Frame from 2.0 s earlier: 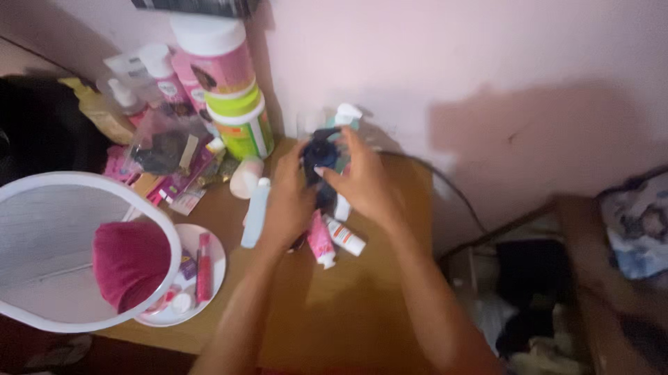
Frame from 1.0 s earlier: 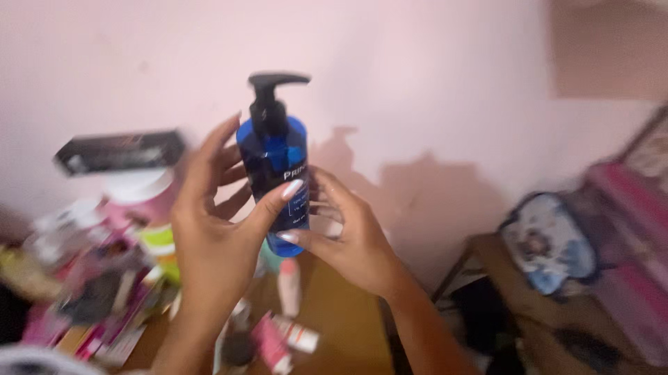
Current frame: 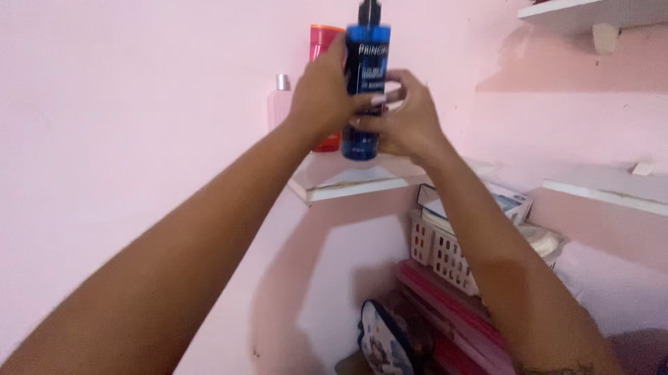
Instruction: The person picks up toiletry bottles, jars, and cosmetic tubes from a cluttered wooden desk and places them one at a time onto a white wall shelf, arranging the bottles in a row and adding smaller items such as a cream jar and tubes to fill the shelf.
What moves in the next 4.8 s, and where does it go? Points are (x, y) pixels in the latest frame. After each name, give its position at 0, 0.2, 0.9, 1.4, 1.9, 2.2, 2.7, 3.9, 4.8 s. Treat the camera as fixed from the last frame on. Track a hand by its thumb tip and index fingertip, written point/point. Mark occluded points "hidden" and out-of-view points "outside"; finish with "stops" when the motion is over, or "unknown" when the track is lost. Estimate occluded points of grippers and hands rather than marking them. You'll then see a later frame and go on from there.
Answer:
dark blue pump bottle: (364, 89) (369, 102) (370, 103) (376, 105) hidden hidden hidden hidden (387, 72)
round gold jar: (377, 141) (382, 140) (397, 137) (399, 135) hidden hidden hidden hidden hidden
teal pump bottle: outside outside outside outside outside outside outside (108, 364) (348, 104)
left hand: (376, 101)/(346, 36) (372, 115)/(353, 67) (375, 119)/(345, 73) (381, 115)/(343, 77) (184, 308)/(164, 277) outside outside (135, 374)/(102, 311) (364, 128)/(334, 53)
right hand: (355, 123)/(377, 80) (357, 133)/(379, 97) (394, 139)/(397, 110) (396, 139)/(403, 111) (258, 304)/(264, 280) outside outside outside/(153, 336) (343, 87)/(347, 66)

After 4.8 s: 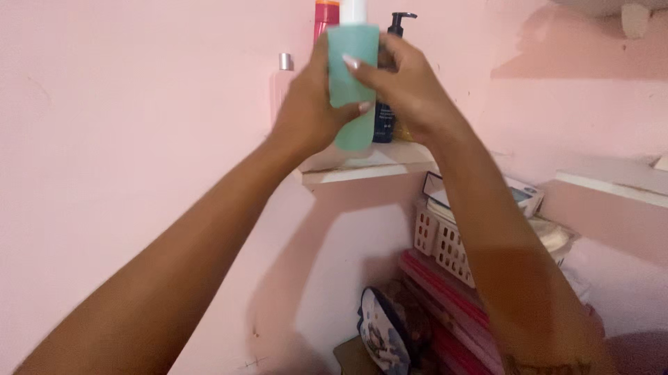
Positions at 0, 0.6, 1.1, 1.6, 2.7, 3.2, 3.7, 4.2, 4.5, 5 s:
clear spray bottle: outside outside outside outside outside outside (139, 138) (334, 65) (323, 87) (317, 86)
left hand: (368, 110)/(339, 27) (354, 115)/(332, 55) (352, 108)/(328, 52) outside outside outside (171, 171)/(92, 84) (350, 67)/(323, 24) (338, 96)/(309, 61) (326, 100)/(298, 56)
right hand: (347, 65)/(353, 42) (348, 90)/(371, 41) (349, 96)/(369, 51) (250, 326)/(258, 301) outside outside (158, 199)/(197, 131) (331, 94)/(349, 53) (321, 114)/(338, 77) (309, 119)/(338, 66)

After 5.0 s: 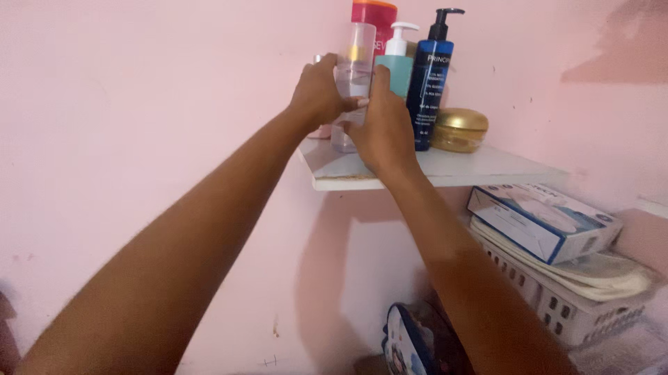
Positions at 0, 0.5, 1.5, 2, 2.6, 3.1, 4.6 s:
clear spray bottle: (353, 92) (355, 91) hidden hidden hidden hidden (361, 51)
white Nivea bottle with pink cap: hidden hidden hidden outside outside (178, 365) (369, 115)
left hand: (363, 106)/(338, 62) (364, 112)/(341, 68) outside outside outside outside/(132, 368) (353, 149)/(339, 93)
right hand: (341, 125)/(373, 72) (351, 126)/(373, 76) outside outside outside outside/(218, 343) (367, 148)/(395, 115)

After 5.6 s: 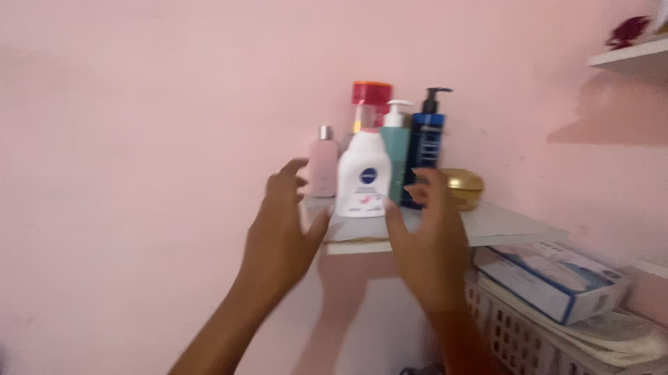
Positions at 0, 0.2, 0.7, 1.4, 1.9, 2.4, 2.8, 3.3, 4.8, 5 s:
white tube with orange stripe: hidden hidden hidden outside outside outside (282, 324) (438, 144) (397, 190) (397, 190)
left hand: (328, 218)/(303, 162) (242, 331)/(229, 281) outside outside outside outside (266, 368)/(262, 321) (433, 164)/(426, 103) (387, 164)/(377, 120) (297, 250)/(281, 226)
right hand: (383, 211)/(413, 179) (320, 326)/(335, 291) outside outside outside outside outside/(311, 325) (428, 183)/(447, 142) (396, 197)/(432, 154) (333, 262)/(367, 202)

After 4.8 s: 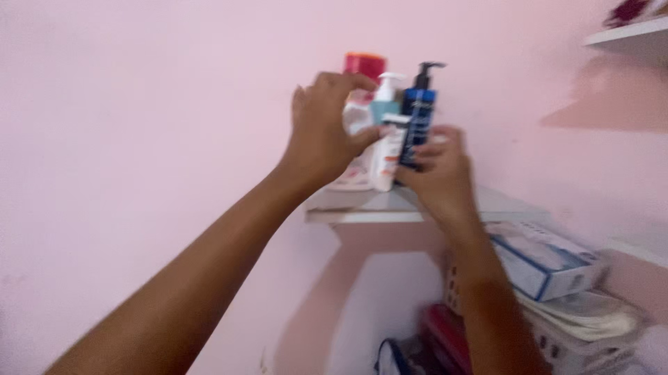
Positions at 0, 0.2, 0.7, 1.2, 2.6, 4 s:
small glass bottle with white cap: outside outside outside outside (317, 295) (395, 173)
left hand: (377, 136)/(369, 91) (281, 211)/(266, 186) outside outside (309, 308)/(318, 241) (401, 145)/(402, 122)
right hand: (385, 172)/(424, 130) (318, 227)/(353, 168) outside outside (320, 329)/(342, 285) (396, 180)/(404, 159)

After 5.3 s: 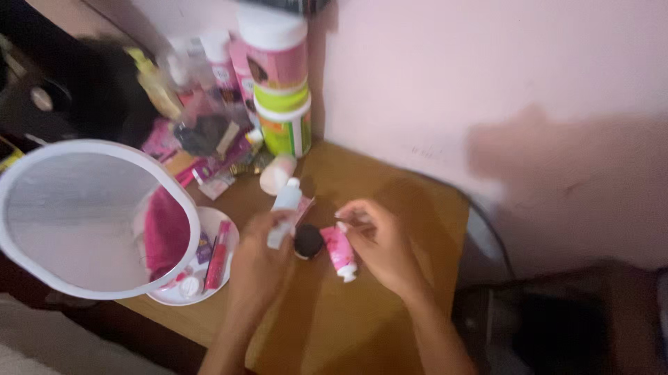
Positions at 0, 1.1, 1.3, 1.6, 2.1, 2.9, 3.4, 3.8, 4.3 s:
pale pink roll-on deodorant: (278, 174) (314, 159) (371, 151) (616, 194) hidden hidden hidden hidden hidden
left hand: (293, 235)/(289, 214) (316, 178)/(306, 143) (367, 190)/(362, 128) (546, 236)/(620, 165) unknown
right hand: (344, 226)/(342, 215) (315, 164)/(323, 147) (358, 169)/(381, 131) (557, 218)/(630, 156) unknown

